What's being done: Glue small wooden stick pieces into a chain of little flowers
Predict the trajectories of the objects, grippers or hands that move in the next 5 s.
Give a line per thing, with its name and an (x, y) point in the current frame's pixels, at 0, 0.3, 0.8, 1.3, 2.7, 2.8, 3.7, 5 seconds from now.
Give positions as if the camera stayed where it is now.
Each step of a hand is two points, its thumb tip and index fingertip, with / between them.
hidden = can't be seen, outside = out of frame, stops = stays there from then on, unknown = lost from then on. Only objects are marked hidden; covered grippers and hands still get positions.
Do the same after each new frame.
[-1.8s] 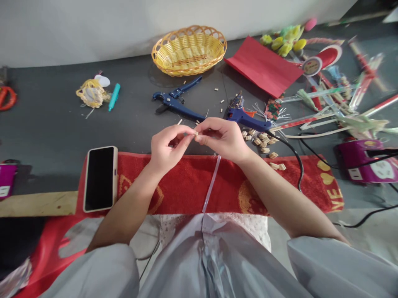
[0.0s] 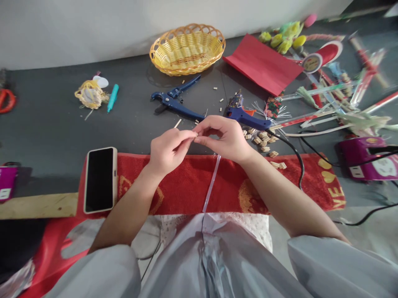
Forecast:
small glued wooden stick flower: (196, 136) (195, 135) (196, 136) (196, 136) (196, 135) (196, 135) (197, 142) (198, 147)
left hand: (191, 137)/(196, 138) (190, 138)/(192, 139) (189, 139)/(195, 139) (186, 138)/(187, 136) (201, 138)/(190, 138) (201, 139)/(189, 138) (198, 143)/(197, 140) (199, 146)/(198, 145)
right hand: (191, 143)/(193, 136) (190, 144)/(192, 137) (192, 147)/(194, 139) (193, 142)/(194, 139) (195, 141)/(190, 135) (195, 140)/(190, 135) (198, 145)/(191, 133) (198, 149)/(196, 138)

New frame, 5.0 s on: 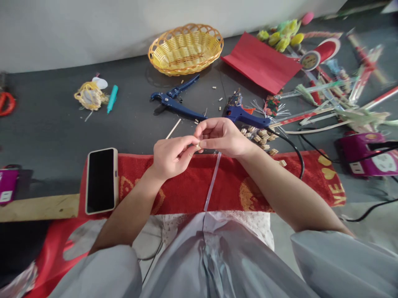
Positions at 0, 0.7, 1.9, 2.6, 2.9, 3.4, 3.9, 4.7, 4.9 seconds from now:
small glued wooden stick flower: (198, 146) (197, 142) (194, 135) (195, 134) (197, 138) (198, 137) (197, 137) (190, 132) (189, 130)
left hand: (199, 145)/(198, 145) (199, 142)/(196, 140) (201, 137)/(194, 139) (200, 136)/(192, 138) (202, 140)/(195, 141) (200, 140)/(195, 142) (199, 138)/(193, 141) (195, 132)/(187, 136) (193, 128)/(185, 133)
right hand: (198, 148)/(196, 137) (198, 142)/(194, 134) (192, 142)/(190, 134) (194, 140)/(196, 136) (197, 141)/(199, 139) (200, 138)/(199, 141) (199, 136)/(199, 140) (208, 117)/(215, 131) (200, 134)/(200, 133)

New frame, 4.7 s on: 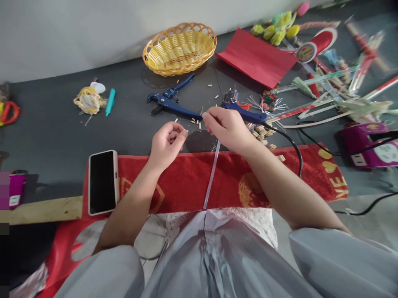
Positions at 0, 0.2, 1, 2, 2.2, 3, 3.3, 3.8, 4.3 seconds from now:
small glued wooden stick flower: (186, 132) (185, 129) (183, 125) (155, 114) (156, 114) (175, 121) (182, 126) (188, 132) (188, 133)
left hand: (190, 131)/(183, 135) (188, 127)/(181, 133) (187, 125)/(179, 130) (154, 109)/(158, 120) (156, 108)/(160, 120) (176, 115)/(177, 126) (184, 124)/(184, 132) (191, 131)/(185, 137) (192, 131)/(186, 136)
right hand: (203, 115)/(210, 129) (196, 133)/(197, 132) (202, 125)/(202, 128) (207, 120)/(214, 124) (204, 120)/(215, 125) (202, 115)/(210, 129) (195, 130)/(190, 124) (191, 131)/(189, 133) (195, 133)/(194, 136)

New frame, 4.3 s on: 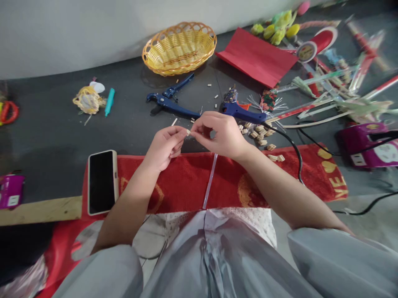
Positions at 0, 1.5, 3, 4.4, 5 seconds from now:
small glued wooden stick flower: (188, 132) (191, 134) (191, 134) (194, 138) (188, 129)
left hand: (192, 131)/(186, 136) (191, 137)/(189, 137) (194, 136)/(189, 136) (202, 139)/(194, 142) (189, 129)/(189, 131)
right hand: (194, 133)/(193, 136) (197, 136)/(195, 139) (198, 136)/(196, 138) (203, 131)/(201, 131) (204, 126)/(201, 132)

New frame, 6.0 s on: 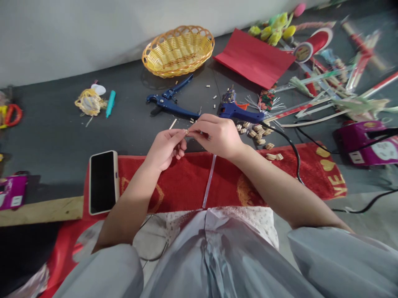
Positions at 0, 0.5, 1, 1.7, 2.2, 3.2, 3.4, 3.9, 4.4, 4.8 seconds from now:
right hand: (191, 131)/(188, 133) (193, 133)/(191, 135) (193, 134)/(192, 136) (195, 136)/(192, 139) (195, 136)/(195, 136) (202, 130)/(200, 132) (197, 131)/(198, 134) (193, 133)/(194, 134) (191, 131)/(188, 133) (191, 130)/(187, 131)

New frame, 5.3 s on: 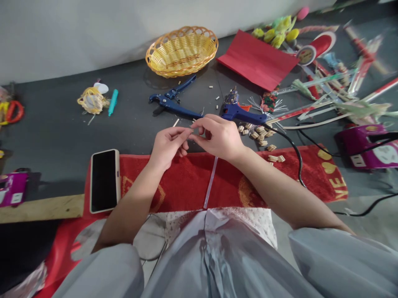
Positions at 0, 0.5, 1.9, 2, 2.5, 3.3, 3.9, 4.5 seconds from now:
blue hot glue gun: (237, 113) (237, 113) (237, 113) (237, 113) (237, 113) (237, 113) (236, 111) (239, 100)
left hand: (194, 129)/(191, 133) (193, 130)/(193, 131) (190, 133)/(189, 138) (189, 134)/(189, 139) (189, 136)/(189, 139) (192, 131)/(185, 133) stops
right hand: (192, 134)/(192, 131) (196, 131)/(193, 130) (195, 136)/(188, 134) (194, 137)/(188, 134) (193, 138)/(186, 134) (228, 120)/(238, 111) (230, 117)/(239, 111) (237, 110)/(244, 97)

